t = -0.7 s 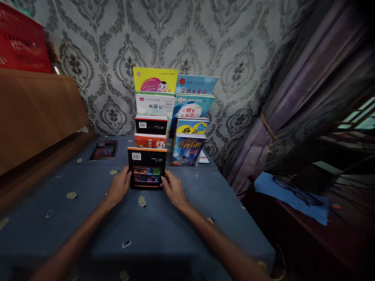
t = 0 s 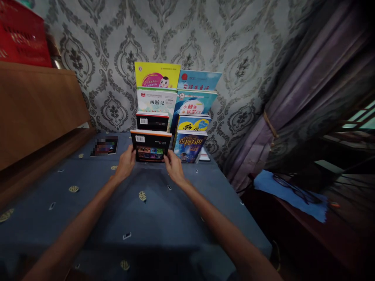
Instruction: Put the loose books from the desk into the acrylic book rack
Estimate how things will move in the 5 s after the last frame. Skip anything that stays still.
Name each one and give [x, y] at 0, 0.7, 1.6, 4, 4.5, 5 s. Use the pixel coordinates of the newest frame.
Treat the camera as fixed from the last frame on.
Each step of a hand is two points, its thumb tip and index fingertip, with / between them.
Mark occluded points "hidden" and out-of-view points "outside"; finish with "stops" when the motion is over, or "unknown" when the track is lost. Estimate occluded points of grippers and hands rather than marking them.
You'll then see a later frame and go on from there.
black paperback book with orange edge: [151, 147] [151, 137] [152, 145] stops
black paperback book with red edge: [105, 146] [105, 146] [105, 146] [117, 177] [136, 192] [137, 192]
left hand: [135, 151]/[137, 152] [137, 141]/[139, 141] [138, 145]/[138, 143] [116, 166]/[117, 161] [128, 180]/[127, 181] [129, 183]/[133, 178]
right hand: [165, 156]/[161, 153] [165, 145]/[162, 145] [164, 151]/[164, 144] [159, 171]/[154, 166] [146, 179]/[140, 174] [135, 191]/[137, 178]

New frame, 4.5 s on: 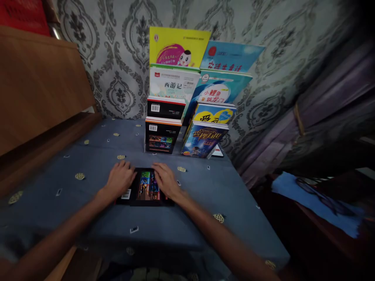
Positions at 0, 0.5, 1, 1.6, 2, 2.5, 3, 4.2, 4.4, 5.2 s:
black paperback book with red edge: [145, 187] [145, 186] [149, 188] [153, 187] [150, 189] [150, 189] [161, 187] [165, 188] [164, 188] [161, 187]
left hand: [135, 172]/[133, 173] [136, 175]/[140, 169] [137, 175]/[141, 169] [147, 177]/[148, 171] [136, 176]/[138, 169] [138, 181]/[135, 178] [153, 175]/[152, 170] [154, 171]/[154, 163] [154, 170]/[154, 164] [166, 170]/[168, 163]
right hand: [155, 172]/[147, 167] [143, 184]/[145, 171] [161, 182]/[162, 171] [161, 182]/[162, 171] [162, 182]/[163, 172] [161, 198]/[157, 191] [159, 183]/[157, 178] [179, 215]/[174, 200] [180, 214]/[175, 204] [180, 211]/[173, 201]

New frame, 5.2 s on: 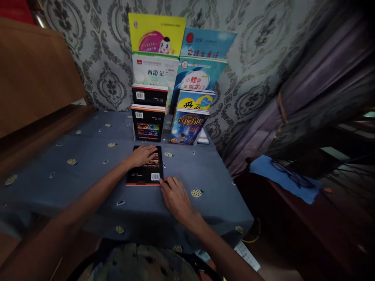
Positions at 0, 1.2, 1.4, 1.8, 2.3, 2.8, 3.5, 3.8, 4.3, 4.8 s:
black paperback book with red edge: [145, 165] [141, 174] [142, 173] [150, 177] stops
left hand: [154, 154]/[157, 149] [146, 170]/[149, 161] [145, 170]/[148, 161] [142, 167]/[139, 167] [145, 164]/[148, 158] [145, 164]/[148, 157] [167, 164]/[170, 158] [148, 160]/[153, 154] [137, 180]/[139, 167] [137, 180]/[139, 168]
right hand: [163, 187]/[158, 180] [159, 186]/[159, 176] [163, 196]/[161, 187] [169, 159]/[163, 157] [161, 179]/[161, 169] [165, 202]/[159, 193] [166, 202]/[161, 193] [165, 202]/[160, 193] [166, 199]/[161, 190] [147, 163]/[149, 154]

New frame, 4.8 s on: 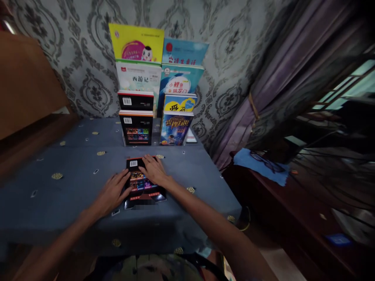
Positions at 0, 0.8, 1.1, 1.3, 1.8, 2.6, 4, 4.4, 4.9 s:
black paperback book with red edge: [144, 182] [144, 182] [144, 181] [144, 183] [146, 173] [149, 159] [138, 166] [140, 169] [141, 171]
left hand: [131, 186]/[132, 174] [138, 174]/[140, 165] [142, 163]/[143, 156] [135, 158]/[133, 150] [138, 160]/[138, 154] [136, 162]/[137, 157] [155, 167]/[152, 171] [157, 172]/[154, 171] [137, 180]/[136, 175]
right hand: [140, 168]/[141, 159] [154, 174]/[154, 165] [155, 174]/[154, 165] [154, 174]/[154, 165] [158, 164]/[158, 156] [163, 163]/[161, 160] [175, 167]/[172, 158] [168, 171]/[162, 160] [158, 168]/[154, 160]

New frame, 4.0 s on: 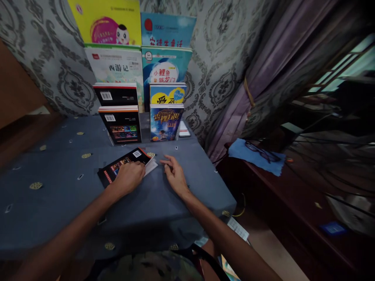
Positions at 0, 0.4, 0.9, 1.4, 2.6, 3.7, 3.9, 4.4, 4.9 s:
black paperback book with red edge: [125, 168] [127, 171] [129, 173] [127, 174] [128, 175] [129, 174] [128, 174] [125, 176] [120, 147]
left hand: [144, 167]/[141, 171] [147, 173]/[144, 172] [124, 183]/[124, 178] [132, 197]/[136, 187] [120, 158]/[128, 151] [121, 157]/[125, 151] [121, 156]/[124, 148] [112, 173]/[114, 161] [106, 149]/[103, 137]
right hand: [165, 165]/[162, 156] [158, 171]/[151, 160] [147, 168]/[143, 159] [141, 167]/[140, 158] [122, 169]/[125, 159] [139, 181]/[143, 166] [137, 186]/[143, 169] [140, 183]/[145, 161] [137, 150]/[135, 143]

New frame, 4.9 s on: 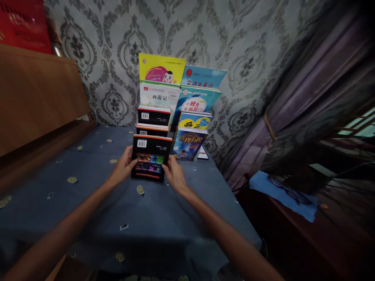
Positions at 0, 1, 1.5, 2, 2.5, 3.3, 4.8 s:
black paperback book with red edge: [150, 158] [151, 134] [151, 135] [153, 136] stops
left hand: [139, 158]/[138, 148] [140, 136]/[137, 132] [140, 136]/[138, 132] [140, 137]/[140, 132] [141, 137]/[140, 132] [143, 137]/[141, 133] [142, 133]/[144, 122]
right hand: [163, 164]/[162, 158] [166, 139]/[162, 136] [166, 138]/[162, 135] unknown

